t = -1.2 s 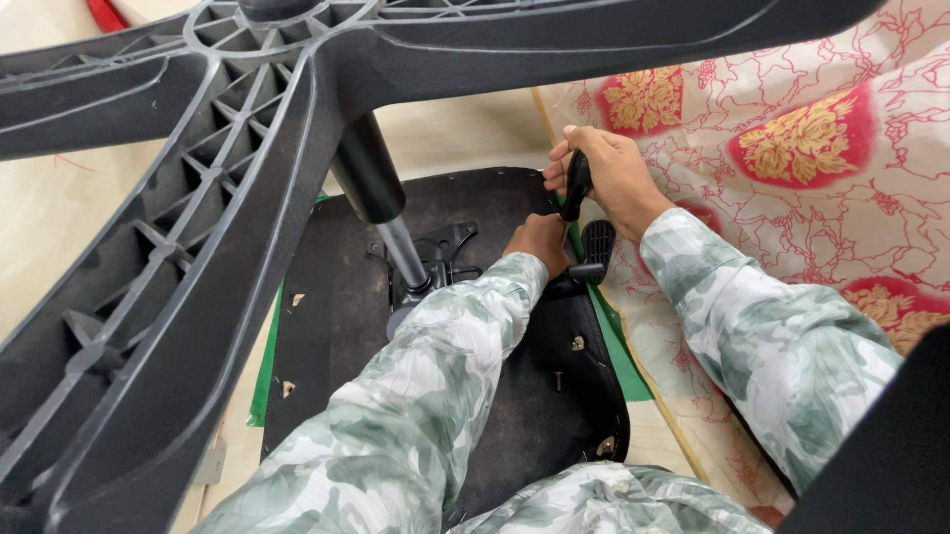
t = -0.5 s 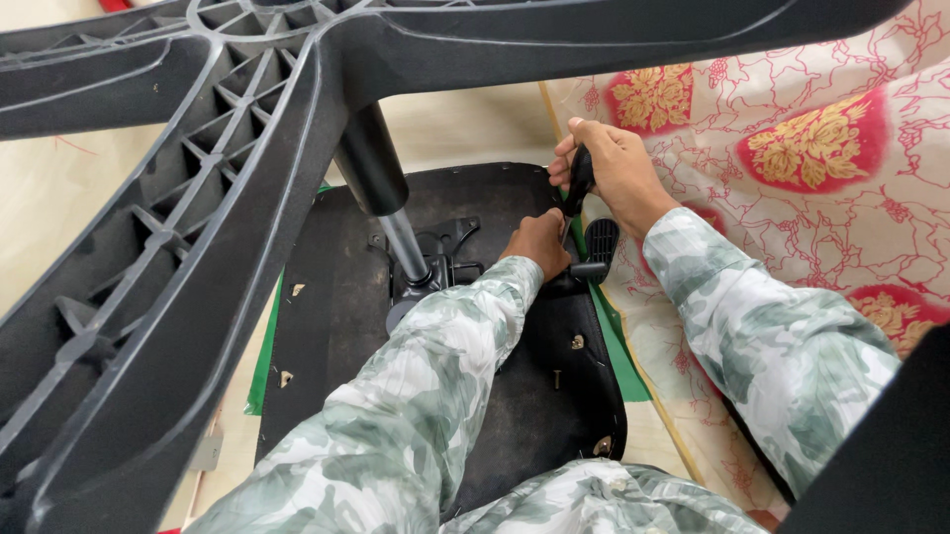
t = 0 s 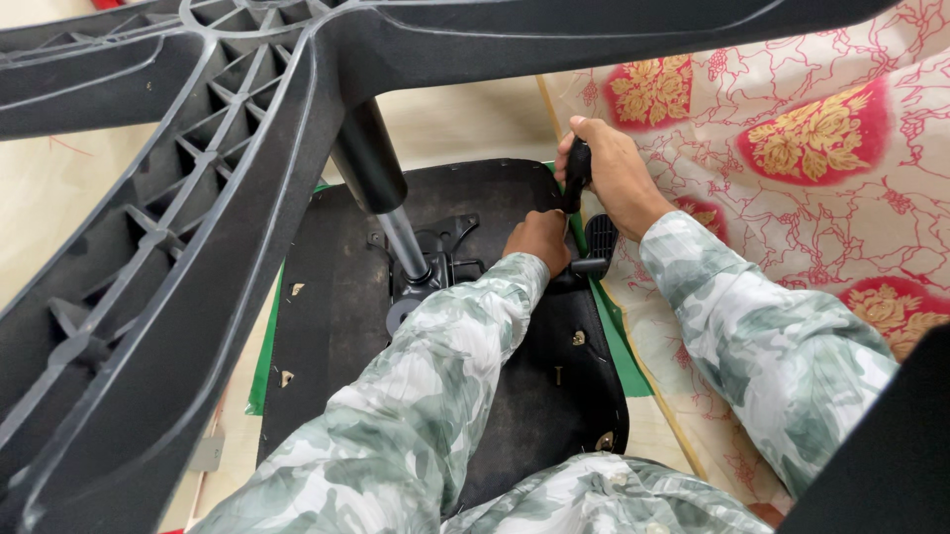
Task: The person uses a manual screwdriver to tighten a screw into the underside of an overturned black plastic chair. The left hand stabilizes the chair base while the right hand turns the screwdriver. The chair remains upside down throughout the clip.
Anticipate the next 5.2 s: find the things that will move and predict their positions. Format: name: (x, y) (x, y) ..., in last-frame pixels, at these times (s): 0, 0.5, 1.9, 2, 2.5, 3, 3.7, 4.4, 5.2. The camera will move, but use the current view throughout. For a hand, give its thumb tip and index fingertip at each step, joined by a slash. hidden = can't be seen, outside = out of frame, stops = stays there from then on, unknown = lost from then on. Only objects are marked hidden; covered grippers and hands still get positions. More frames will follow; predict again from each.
right hand: (584, 120)/(566, 151) (580, 125)/(566, 153) (584, 126)/(559, 147) (580, 126)/(559, 150) (571, 139)/(567, 148) (612, 111)/(582, 145) (574, 146)/(573, 158) (589, 116)/(566, 139) (574, 138)/(571, 150)

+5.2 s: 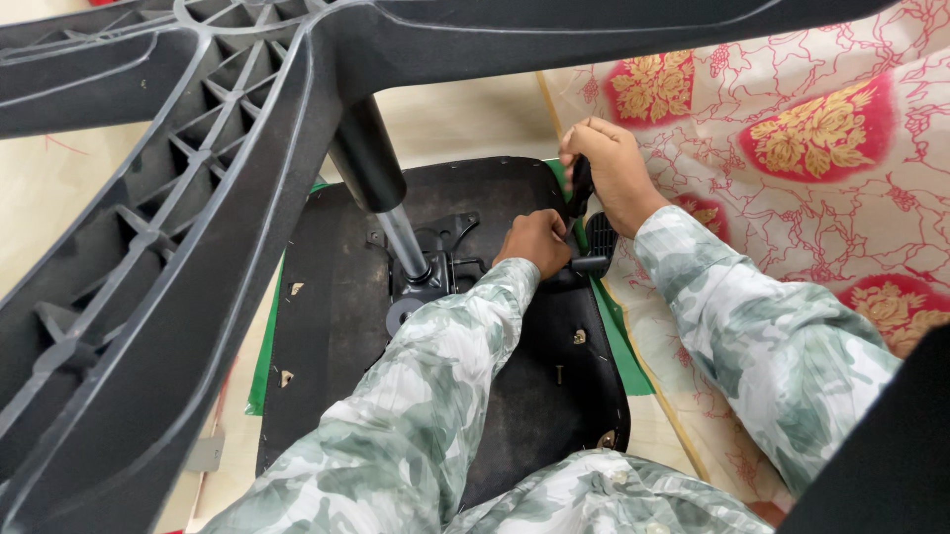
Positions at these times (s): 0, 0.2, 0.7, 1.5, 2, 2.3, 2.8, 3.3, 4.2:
right hand: (570, 136)/(568, 149) (565, 115)/(563, 158) (582, 120)/(560, 146) (551, 135)/(539, 155) (580, 130)/(551, 149) (559, 137)/(549, 150) (545, 138)/(528, 158) (590, 110)/(561, 139) (573, 100)/(560, 154)

